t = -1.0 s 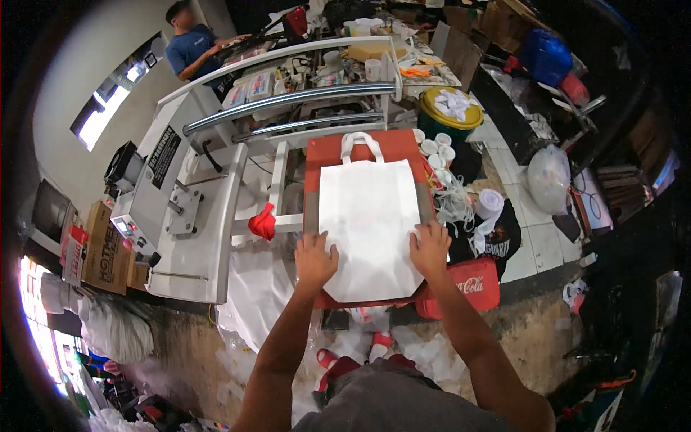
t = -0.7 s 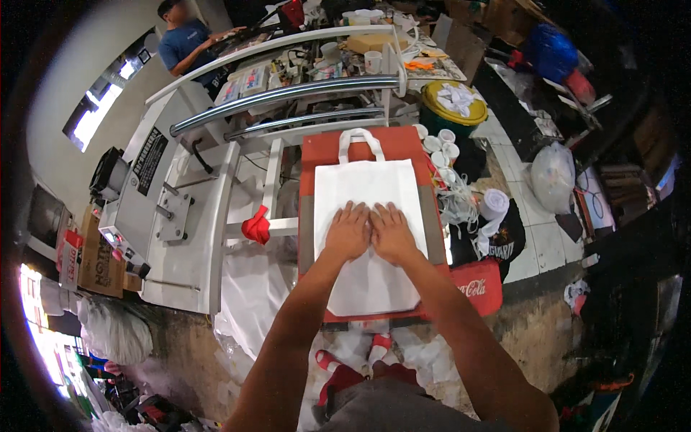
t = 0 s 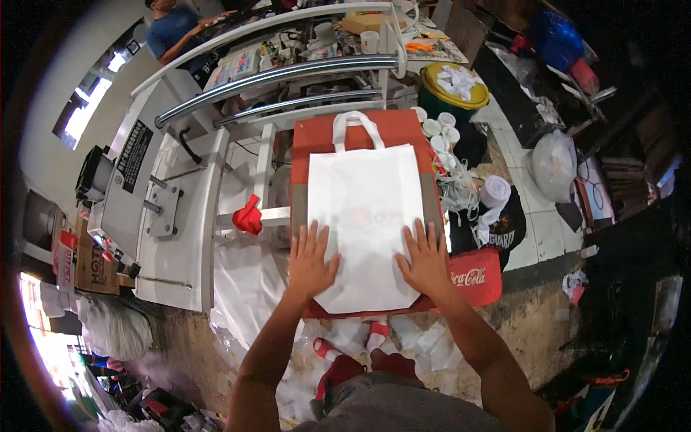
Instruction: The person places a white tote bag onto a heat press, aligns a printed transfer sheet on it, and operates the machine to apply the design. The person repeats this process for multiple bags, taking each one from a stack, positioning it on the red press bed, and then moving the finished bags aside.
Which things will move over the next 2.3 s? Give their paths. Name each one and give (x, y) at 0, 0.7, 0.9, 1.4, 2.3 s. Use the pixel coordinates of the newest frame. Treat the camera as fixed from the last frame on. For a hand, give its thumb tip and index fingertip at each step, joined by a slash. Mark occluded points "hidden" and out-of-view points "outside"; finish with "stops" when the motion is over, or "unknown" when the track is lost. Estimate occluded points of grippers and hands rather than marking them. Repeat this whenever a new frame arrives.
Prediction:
left hand: (337, 254)/(326, 226) (316, 268)/(303, 244) (274, 327)/(264, 313) (285, 423)/(282, 417) (284, 411)/(283, 408)
right hand: (400, 252)/(409, 224) (418, 265)/(424, 250) (389, 341)/(392, 340) (369, 295)/(375, 294) (390, 291)/(389, 291)

